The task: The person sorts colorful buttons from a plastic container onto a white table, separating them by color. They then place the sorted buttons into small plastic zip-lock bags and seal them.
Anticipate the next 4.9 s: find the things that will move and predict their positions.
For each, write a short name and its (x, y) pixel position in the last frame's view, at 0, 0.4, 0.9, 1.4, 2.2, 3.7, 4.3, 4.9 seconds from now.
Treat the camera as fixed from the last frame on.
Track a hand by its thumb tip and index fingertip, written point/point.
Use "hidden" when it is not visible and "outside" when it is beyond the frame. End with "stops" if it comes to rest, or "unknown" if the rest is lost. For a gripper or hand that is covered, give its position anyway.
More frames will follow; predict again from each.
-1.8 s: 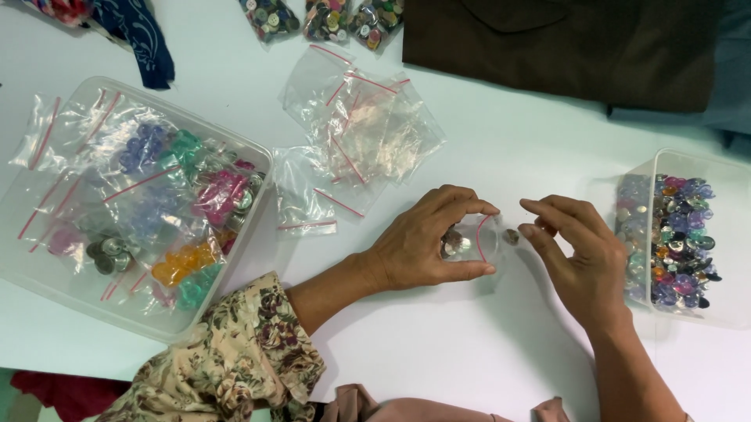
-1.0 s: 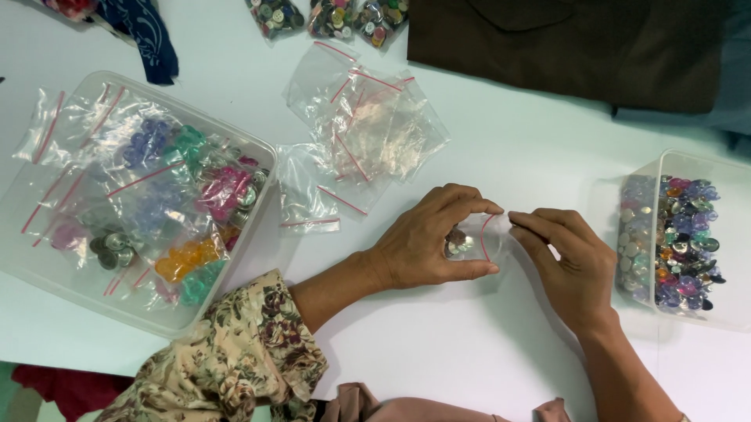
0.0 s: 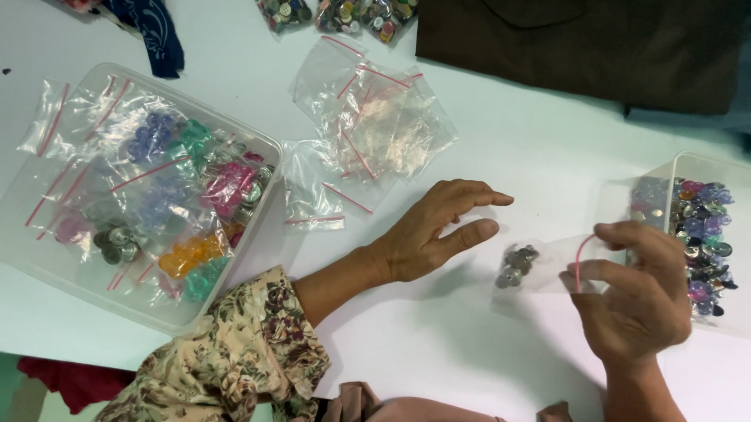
small zip-lock bag of metallic buttons: (547, 265) (529, 249) (521, 247) (514, 225) (520, 233) (514, 240) stops
left hand: (490, 228)/(509, 206) (500, 240)/(513, 209) (489, 253)/(498, 239) (495, 267)/(502, 243) (493, 267)/(508, 222) (500, 253)/(498, 252) (496, 250)/(478, 256) (501, 252)/(484, 258)
right hand: (568, 273)/(586, 268) (544, 251)/(561, 243) (533, 271)/(573, 229) (518, 259)/(516, 247) (515, 262)/(512, 243) (524, 260)/(525, 239) (517, 256)/(512, 257) (518, 252)/(514, 262)

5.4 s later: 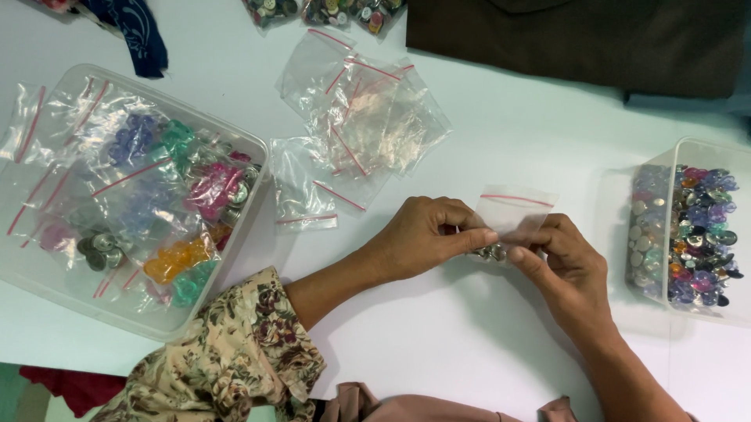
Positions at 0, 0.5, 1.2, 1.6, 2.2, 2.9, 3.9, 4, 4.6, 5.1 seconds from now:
small zip-lock bag of metallic buttons: (508, 224) (510, 228) (516, 233) (519, 236) (517, 240) (519, 230) (508, 242) (508, 248) (501, 258) (492, 258)
left hand: (494, 237)/(490, 242) (494, 249)/(492, 248) (496, 253)/(496, 257) (494, 257)/(497, 265) (491, 260)/(489, 263) (493, 246)/(491, 244) (487, 242)/(484, 233) (488, 250)/(489, 243) (494, 253)/(491, 248) (498, 256)/(492, 251)
right hand: (512, 250)/(508, 245) (513, 247)/(510, 252) (541, 246)/(542, 234) (535, 244)/(535, 235) (534, 247)/(534, 230) (516, 250)/(521, 241) (507, 260)/(507, 248) (514, 256)/(514, 247) (524, 266)/(518, 249) (523, 265)/(523, 253)

